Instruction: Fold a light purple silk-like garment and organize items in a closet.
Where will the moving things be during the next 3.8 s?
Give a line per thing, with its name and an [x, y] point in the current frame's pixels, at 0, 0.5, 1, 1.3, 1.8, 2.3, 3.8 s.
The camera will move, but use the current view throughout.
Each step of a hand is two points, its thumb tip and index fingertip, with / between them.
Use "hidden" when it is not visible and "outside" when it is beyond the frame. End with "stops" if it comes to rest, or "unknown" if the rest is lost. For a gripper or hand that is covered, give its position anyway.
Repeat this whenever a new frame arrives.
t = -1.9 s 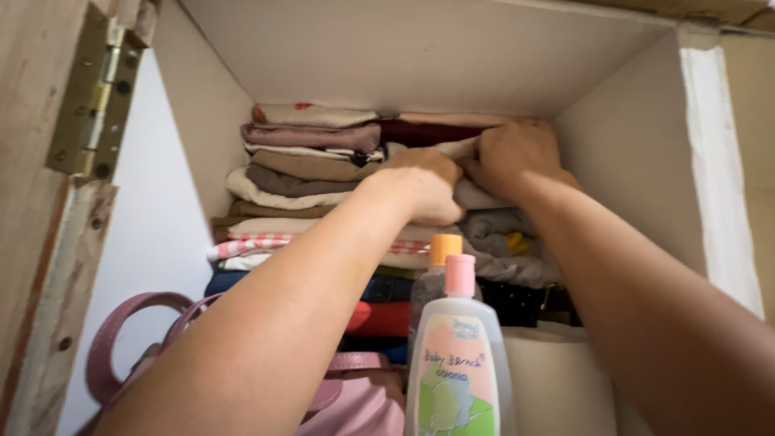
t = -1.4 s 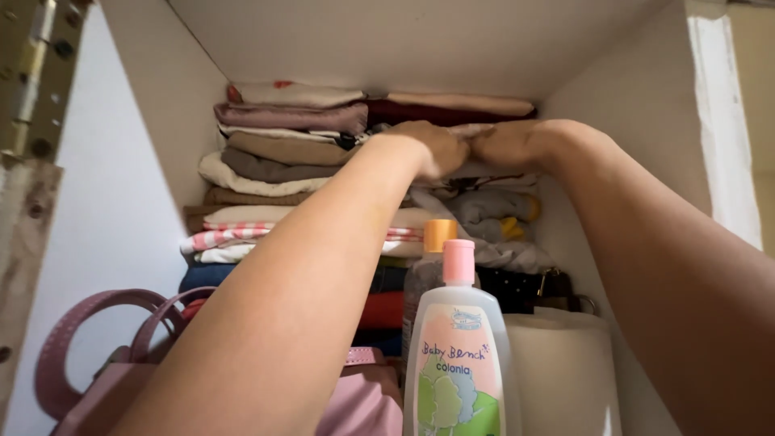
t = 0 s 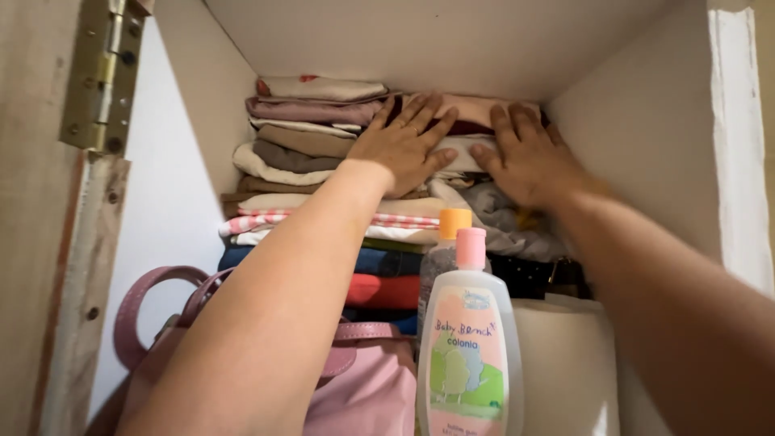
small pink handbag: [303, 381] [303, 381] [291, 369] [263, 348] [274, 337] [276, 338] [266, 226]
left hand: [454, 153]/[455, 104] [417, 151]/[417, 121] [258, 183]/[266, 175] [193, 267]/[201, 252] [194, 257]/[203, 248] [191, 248]/[203, 234] [153, 227]/[52, 169]
right hand: [473, 143]/[497, 98] [464, 169]/[476, 110] [257, 387]/[264, 336] [226, 376]/[236, 337] [216, 344]/[229, 327] [208, 376]/[202, 335] [234, 227]/[239, 191]

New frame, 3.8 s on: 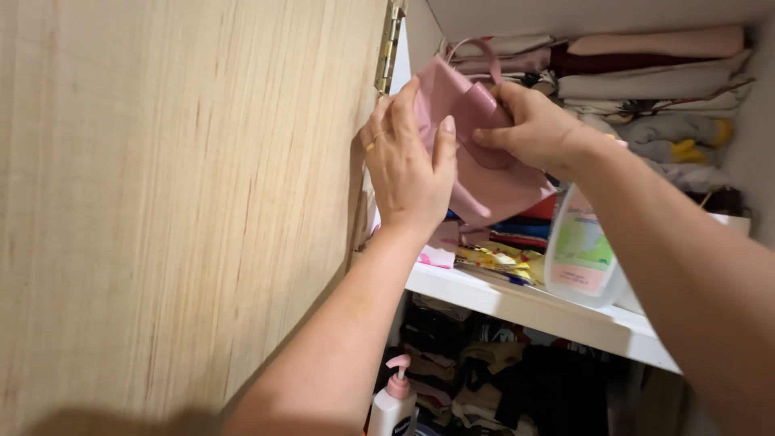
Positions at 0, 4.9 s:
small pink handbag: [482, 145] outside
left hand: [449, 122]/[414, 81] outside

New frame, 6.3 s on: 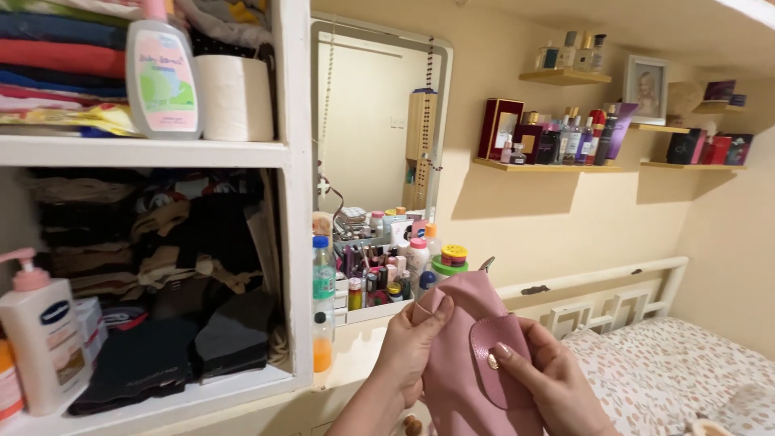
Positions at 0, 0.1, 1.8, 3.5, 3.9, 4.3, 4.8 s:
small pink handbag: [482, 363] [477, 362] [412, 300] [452, 195] [347, 237] [380, 176] [86, 65]
left hand: [450, 301]/[452, 300] [447, 306]/[450, 299] [383, 283]/[396, 263] [391, 240]/[392, 240] [358, 221]/[356, 214] [333, 215]/[337, 193] [92, 90]/[78, 90]

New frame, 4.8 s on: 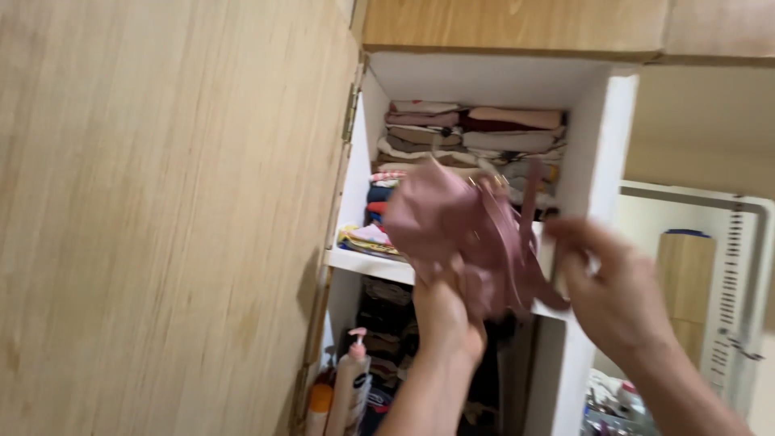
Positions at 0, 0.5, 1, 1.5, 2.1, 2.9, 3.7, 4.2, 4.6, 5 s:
small pink handbag: [463, 236] [406, 187] [389, 210] [395, 227] [395, 226] [385, 229] [389, 231] [376, 219] stops
left hand: [461, 254]/[451, 252] [421, 196]/[422, 199] [402, 203]/[390, 184] [375, 229]/[374, 187] [383, 195]/[380, 188] [361, 197]/[360, 184] [382, 240]/[377, 220] [365, 285]/[378, 267] [349, 289]/[366, 275] [317, 347]/[333, 333]
right hand: [551, 267]/[542, 248] [421, 197]/[453, 156] [424, 209]/[421, 195] [415, 227]/[416, 201] [406, 250]/[403, 248] [413, 232]/[405, 209] [408, 239]/[404, 198] [411, 269]/[413, 232] [472, 296]/[475, 267] [468, 367]/[479, 345]

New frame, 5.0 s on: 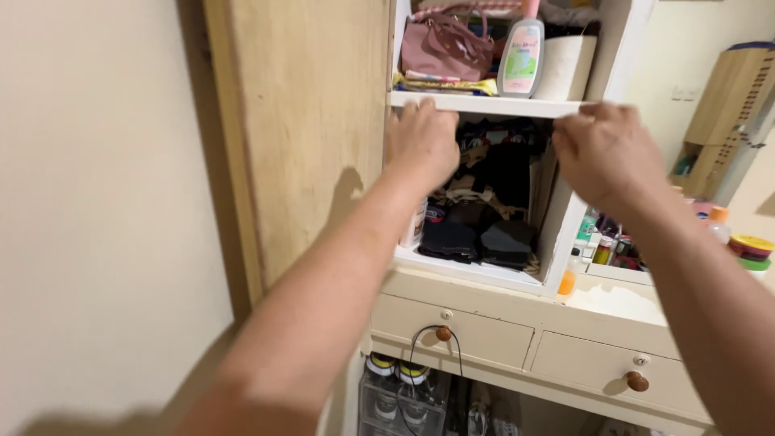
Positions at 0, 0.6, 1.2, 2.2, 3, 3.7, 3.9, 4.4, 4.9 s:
left hand: [443, 139]/[450, 131] [450, 219]/[456, 216] [470, 195]/[475, 190] [458, 201]/[447, 175] [448, 215]/[442, 196] [451, 218]/[450, 217] [451, 217]/[444, 200] [455, 213]/[452, 203] [453, 208]/[453, 208]
right hand: [555, 133]/[559, 125] [525, 212]/[523, 201] [516, 189]/[511, 179] [448, 170]/[435, 118] [449, 159]/[441, 118] [450, 161]/[444, 120] [451, 158]/[447, 120] [452, 167]/[441, 124] [510, 147]/[515, 119]

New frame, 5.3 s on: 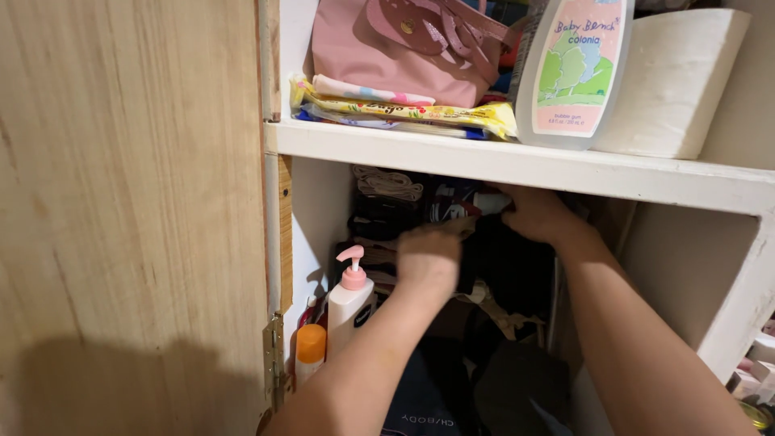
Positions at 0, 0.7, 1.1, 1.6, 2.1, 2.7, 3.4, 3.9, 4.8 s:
left hand: [443, 263]/[444, 263] [516, 326]/[522, 310] [508, 318]/[514, 304] [451, 346]/[448, 339] [464, 381]/[445, 359] [464, 390]/[446, 366] [465, 390]/[446, 368] [465, 392]/[445, 371] [459, 390]/[441, 367]
right hand: [506, 217]/[485, 177] [510, 225]/[509, 180] [516, 234]/[513, 188] [487, 339]/[485, 331] [487, 380]/[487, 375] [491, 393]/[490, 386] [512, 355]/[509, 344] [534, 348]/[533, 352] [453, 339]/[421, 315]

